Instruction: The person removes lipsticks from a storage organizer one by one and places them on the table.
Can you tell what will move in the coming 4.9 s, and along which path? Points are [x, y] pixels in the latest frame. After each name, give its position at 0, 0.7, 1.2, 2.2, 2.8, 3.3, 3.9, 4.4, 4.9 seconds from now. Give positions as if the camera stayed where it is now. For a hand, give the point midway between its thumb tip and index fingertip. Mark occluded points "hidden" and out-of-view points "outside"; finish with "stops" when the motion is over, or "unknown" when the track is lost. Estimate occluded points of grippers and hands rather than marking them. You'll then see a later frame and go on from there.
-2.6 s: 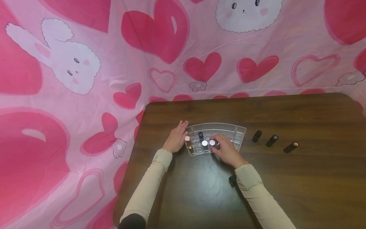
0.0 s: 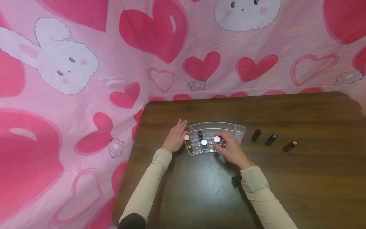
lipstick with round pink top: [217, 141] [221, 140] [224, 139] [234, 138] [241, 138] [247, 139] [258, 138] [269, 139] [281, 139]
right hand: [215, 142] [219, 141] [222, 140] [231, 140] [238, 140] [245, 139] [256, 140] [266, 139] [278, 140]

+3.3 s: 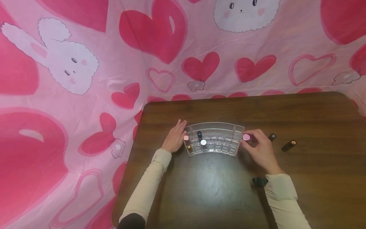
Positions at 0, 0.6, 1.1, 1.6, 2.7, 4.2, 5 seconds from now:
lipstick with round pink top: [246, 138] [257, 138] [268, 138] [279, 138] [310, 145] [309, 152] [308, 152]
right hand: [244, 139] [255, 139] [265, 139] [277, 139] [307, 143] [310, 151] [309, 152]

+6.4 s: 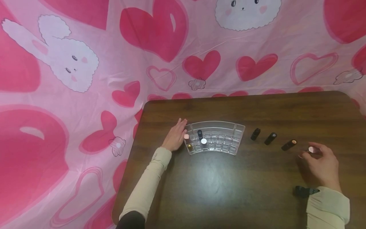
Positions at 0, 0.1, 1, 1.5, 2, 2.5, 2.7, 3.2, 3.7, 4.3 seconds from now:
right hand: [308, 150] [309, 149] [310, 139] [275, 138] [236, 147] [218, 148] [212, 148] [206, 145] [204, 144] [203, 144]

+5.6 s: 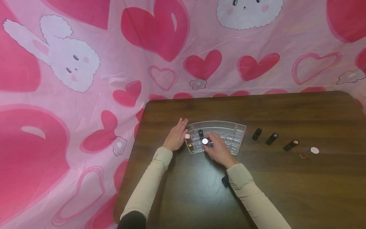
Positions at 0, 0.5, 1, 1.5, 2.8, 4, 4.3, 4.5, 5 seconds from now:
lipstick with round white top: [205, 142] [205, 142] [205, 141] [207, 140] [219, 140] [232, 140] [236, 140] [239, 139] [245, 139]
right hand: [204, 144] [204, 143] [204, 142] [205, 142] [218, 142] [232, 142] [234, 141] [237, 141] [244, 140]

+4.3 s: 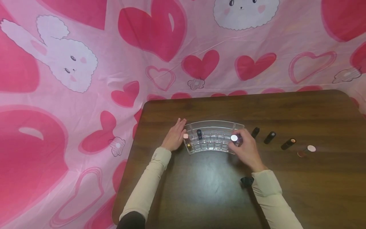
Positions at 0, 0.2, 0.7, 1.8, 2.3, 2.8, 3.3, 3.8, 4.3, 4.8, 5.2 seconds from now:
lipstick with round white top: [234, 139] [237, 139] [243, 138] [253, 142] [254, 144] [253, 146] [252, 148] stops
right hand: [232, 140] [235, 140] [242, 139] [252, 143] [254, 145] [254, 146] [252, 148] [252, 149] [253, 149] [253, 148] [254, 142]

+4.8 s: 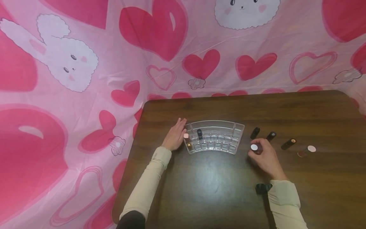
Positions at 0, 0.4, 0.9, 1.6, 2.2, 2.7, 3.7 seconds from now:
right hand: [253, 148] [254, 142] [244, 139] [216, 141] [205, 138] [200, 134] unknown

